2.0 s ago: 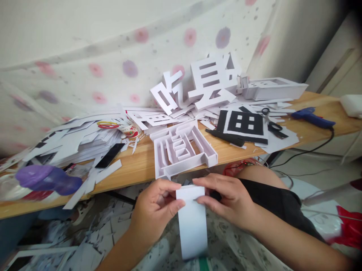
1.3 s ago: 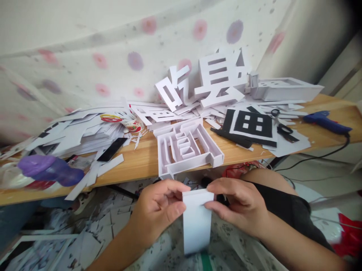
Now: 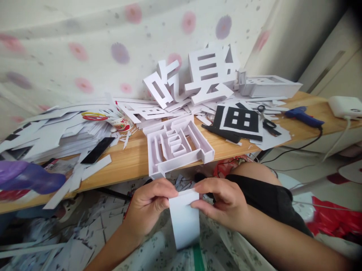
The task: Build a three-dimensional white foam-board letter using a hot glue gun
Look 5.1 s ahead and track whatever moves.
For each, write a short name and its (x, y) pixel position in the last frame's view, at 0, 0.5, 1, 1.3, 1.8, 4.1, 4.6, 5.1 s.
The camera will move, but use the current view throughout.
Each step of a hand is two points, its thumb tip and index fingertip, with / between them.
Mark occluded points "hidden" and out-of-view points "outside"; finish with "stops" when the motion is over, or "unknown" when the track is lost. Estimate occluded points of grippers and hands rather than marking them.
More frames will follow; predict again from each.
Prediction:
scored white foam-board strip: (184, 219) (189, 214) (188, 183) (196, 191) (195, 177) (162, 134) (160, 138) (155, 143)
black utility knife: (223, 134) (223, 134) (223, 134) (223, 134) (223, 134) (212, 128) (140, 175) (111, 199)
left hand: (170, 201)/(175, 198) (180, 189)/(183, 189) (180, 186)/(180, 187) (192, 188)/(185, 196) (185, 174)/(177, 184) (144, 151)/(144, 153) (135, 164)/(138, 163) (126, 172)/(132, 175)
right hand: (193, 206)/(194, 196) (193, 196)/(194, 186) (198, 178)/(193, 180) (198, 185)/(195, 186) (187, 195)/(182, 166) (217, 134)/(212, 130) (175, 192)/(156, 162) (159, 207)/(136, 175)

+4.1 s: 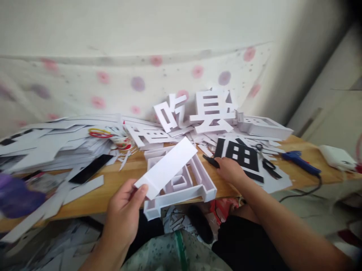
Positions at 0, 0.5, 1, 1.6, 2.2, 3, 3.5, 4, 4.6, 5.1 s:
scored white foam-board strip: (167, 167) (165, 172) (161, 179) (160, 185) (162, 186) (202, 252) (209, 268) (199, 224) (192, 225) (187, 219)
black utility knife: (214, 163) (175, 224) (161, 240) (166, 246) (176, 262) (260, 184) (251, 192) (240, 195) (236, 203) (240, 213)
left hand: (146, 185)/(145, 186) (134, 200)/(137, 199) (124, 212)/(129, 214) (123, 216)/(128, 215) (123, 218)/(127, 215) (153, 252)/(152, 253) outside/(168, 263) (168, 217)/(167, 210) (170, 230)/(172, 226) (160, 233)/(172, 219)
right hand: (218, 169)/(213, 163) (178, 251)/(163, 210) outside/(141, 226) outside/(146, 228) outside/(156, 250) (237, 222)/(234, 198) (232, 222)/(236, 210) (219, 208)/(225, 207) (214, 211)/(221, 213) (219, 216)/(223, 216)

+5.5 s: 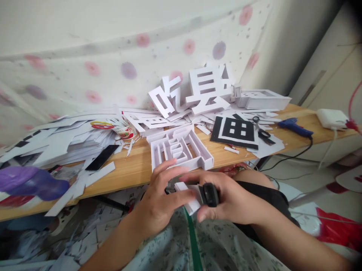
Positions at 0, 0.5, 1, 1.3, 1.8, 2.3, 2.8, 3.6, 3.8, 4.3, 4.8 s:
scored white foam-board strip: (188, 198) (190, 191) (188, 191) (188, 190) (185, 190) (187, 165) (188, 166) (190, 165) (187, 165) (185, 164) (190, 175)
black utility knife: (208, 194) (201, 189) (187, 222) (188, 225) (189, 227) (195, 194) (193, 197) (192, 197) (192, 195) (192, 197) (197, 199)
right hand: (197, 225)/(187, 189) (190, 210)/(188, 187) (193, 196)/(192, 198) (194, 195)/(194, 200) (192, 198)/(193, 203) (193, 208)/(192, 208) (191, 208)/(192, 217) (189, 206)/(195, 217) (188, 205)/(194, 214) (190, 206)/(194, 214) (199, 212)/(199, 215)

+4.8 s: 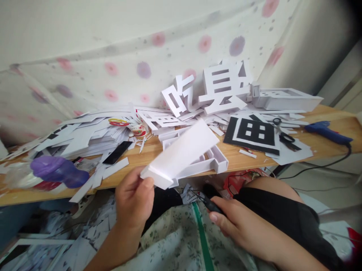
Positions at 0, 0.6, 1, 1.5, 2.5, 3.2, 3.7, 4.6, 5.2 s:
scored white foam-board strip: (206, 179) (216, 197) (212, 201) (210, 194) (200, 175) (212, 173) (204, 173) (203, 175) (191, 174)
black utility knife: (211, 205) (258, 167) (244, 169) (246, 175) (268, 175) (226, 189) (211, 197) (210, 198) (235, 196)
right hand: (213, 219)/(213, 222) (235, 188)/(235, 186) (230, 185)/(228, 186) (225, 184)/(230, 185) (237, 176)/(232, 176) (204, 194)/(214, 201) (208, 206)/(208, 209) (205, 206)/(211, 212) (226, 200)/(226, 204)

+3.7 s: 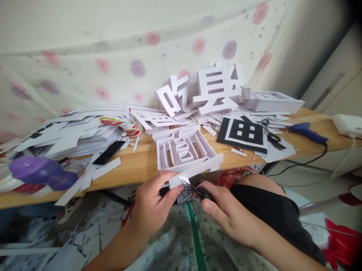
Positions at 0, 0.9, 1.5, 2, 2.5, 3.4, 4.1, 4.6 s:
scored white foam-board strip: (196, 170) (195, 173) (183, 171) (190, 172) (192, 171) (180, 165) (187, 163) (188, 167)
black utility knife: (203, 193) (201, 195) (225, 192) (253, 172) (198, 193) (217, 190) (202, 193) (198, 191)
left hand: (177, 184)/(179, 177) (178, 188)/(179, 180) (164, 188)/(164, 177) (165, 185)/(168, 178) (173, 184)/(173, 180) (155, 182)/(156, 172) (165, 180)/(166, 174) (167, 183)/(168, 176)
right hand: (200, 202)/(200, 205) (196, 202)/(202, 208) (217, 195)/(217, 199) (225, 181)/(225, 176) (194, 199)/(198, 200) (214, 193)/(217, 202) (197, 200)/(204, 206) (193, 197)/(203, 204)

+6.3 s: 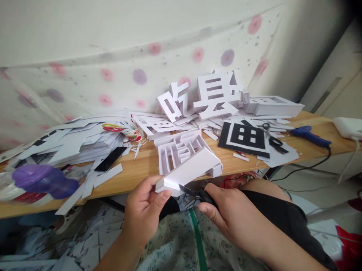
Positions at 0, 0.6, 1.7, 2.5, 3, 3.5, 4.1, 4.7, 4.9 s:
scored white foam-board strip: (188, 170) (176, 170) (198, 204) (212, 199) (176, 186) (178, 174) (184, 173) stops
black utility knife: (203, 196) (230, 190) (222, 180) (234, 167) (272, 153) (206, 178) (203, 186) stops
flat white foam-board offcut: hidden hidden hidden hidden (236, 165) (221, 143) stops
left hand: (166, 190)/(167, 182) (158, 187)/(160, 178) (185, 208)/(190, 201) (191, 193)/(194, 188) (171, 179)/(175, 177) (173, 167)/(179, 166) (178, 167)/(185, 164) (178, 169)/(183, 163) (179, 169)/(182, 162)
right hand: (197, 202)/(210, 209) (223, 190)/(226, 198) (213, 187)/(217, 195) (223, 179)/(225, 183) (243, 149)/(246, 154) (209, 180)/(202, 179) stops

